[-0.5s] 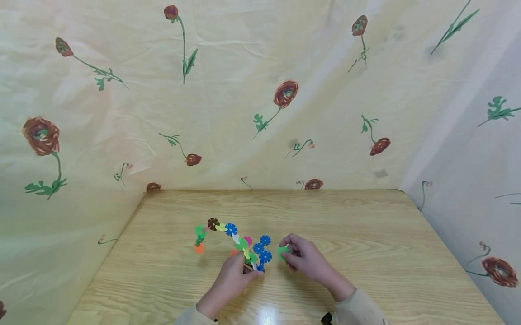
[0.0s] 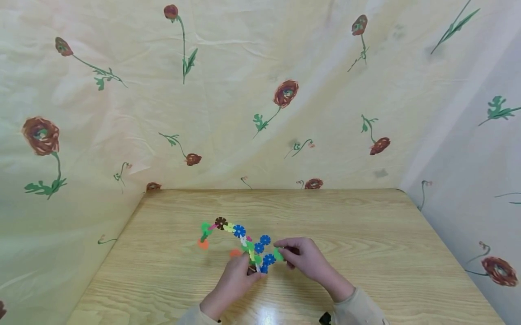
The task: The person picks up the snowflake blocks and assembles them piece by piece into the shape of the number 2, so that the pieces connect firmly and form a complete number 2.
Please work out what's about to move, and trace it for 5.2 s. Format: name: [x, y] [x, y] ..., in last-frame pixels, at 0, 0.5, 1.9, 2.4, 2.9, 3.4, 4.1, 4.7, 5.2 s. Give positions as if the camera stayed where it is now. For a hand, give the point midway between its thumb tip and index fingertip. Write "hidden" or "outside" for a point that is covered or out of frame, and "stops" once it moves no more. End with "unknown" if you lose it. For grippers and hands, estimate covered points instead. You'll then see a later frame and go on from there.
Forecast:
green snowflake block: [278, 255] [277, 263] [273, 255] [271, 255] [271, 255] [271, 256] [271, 256] [268, 251] [265, 248]
right hand: [284, 248] [281, 252] [279, 245] [277, 247] [276, 248] [276, 247] [276, 249] [280, 240] [278, 263]

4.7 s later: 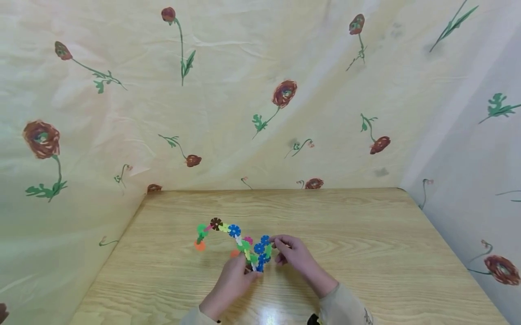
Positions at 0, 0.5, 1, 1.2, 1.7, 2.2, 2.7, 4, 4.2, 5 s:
multicolored snowflake block chain: [245, 246] [239, 243] [235, 242] [236, 243] [237, 244] [237, 243] [240, 243] [248, 246] stops
blue snowflake block: [259, 248] [259, 248] [266, 257] [268, 259] [276, 268] [281, 252] [282, 244] [277, 247] stops
right hand: [280, 241] [278, 263] [279, 264] [278, 258] [283, 270] [285, 255] [288, 243] [284, 242] [281, 240] [276, 248]

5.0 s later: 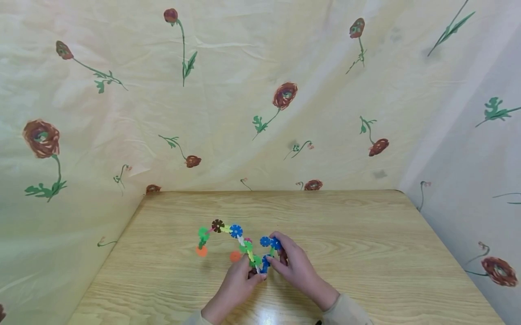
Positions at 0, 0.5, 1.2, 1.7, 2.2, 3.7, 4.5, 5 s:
blue snowflake block: [265, 241] [265, 241] [265, 241] [265, 241] [265, 241] [265, 241] [275, 253] [285, 261]
right hand: [275, 249] [275, 250] [277, 247] [278, 245] [278, 245] [283, 255] [284, 253] [290, 265]

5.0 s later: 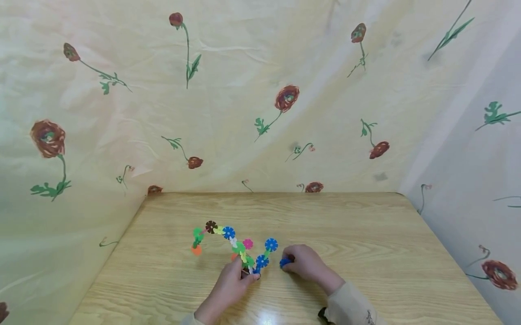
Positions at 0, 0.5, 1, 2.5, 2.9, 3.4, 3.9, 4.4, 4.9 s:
multicolored snowflake block chain: [239, 247] [241, 249] [244, 251] [247, 250] [249, 251] [252, 252] [251, 250] [247, 250] [245, 249]
blue snowflake block: [286, 262] [288, 245] [286, 243] [283, 240] [284, 238] [286, 237] [286, 237] [284, 235] [281, 236]
right hand: [291, 266] [294, 244] [294, 240] [290, 235] [283, 240] [287, 239] [286, 239] [285, 235] [289, 229]

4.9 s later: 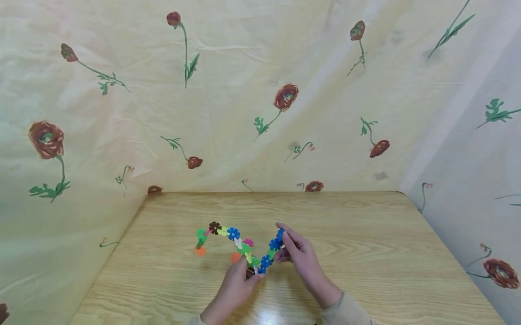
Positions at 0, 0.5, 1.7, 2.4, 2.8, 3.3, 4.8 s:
multicolored snowflake block chain: [245, 249] [246, 250] [246, 250] [218, 242] [213, 241] [217, 240] [237, 249]
green snowflake block: [271, 253] [271, 254] [271, 254] [246, 242] [241, 241] [246, 240] [265, 256]
blue snowflake block: [275, 245] [275, 246] [276, 245] [250, 233] [245, 232] [249, 231] [271, 248]
blue snowflake block: [280, 236] [280, 237] [279, 237] [254, 223] [249, 222] [253, 221] [277, 239]
orange snowflake block: [235, 258] [235, 258] [235, 258] hidden hidden [267, 264] [294, 236]
left hand: [270, 268] [270, 270] [269, 271] [247, 259] [243, 258] [247, 259] [262, 273]
right hand: [289, 228] [289, 230] [287, 233] [271, 248] [251, 265] [280, 276] [299, 240]

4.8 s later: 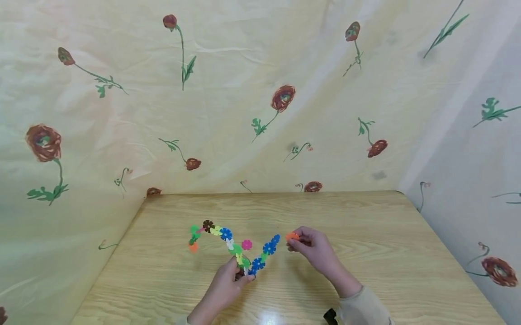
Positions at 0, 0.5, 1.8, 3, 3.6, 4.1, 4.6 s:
orange snowflake block: [292, 237] [289, 238] [286, 234] [285, 235] [283, 233] [278, 230] [277, 230]
right hand: [297, 240] [298, 235] [286, 238] [285, 238] [295, 228] [278, 249] [263, 254]

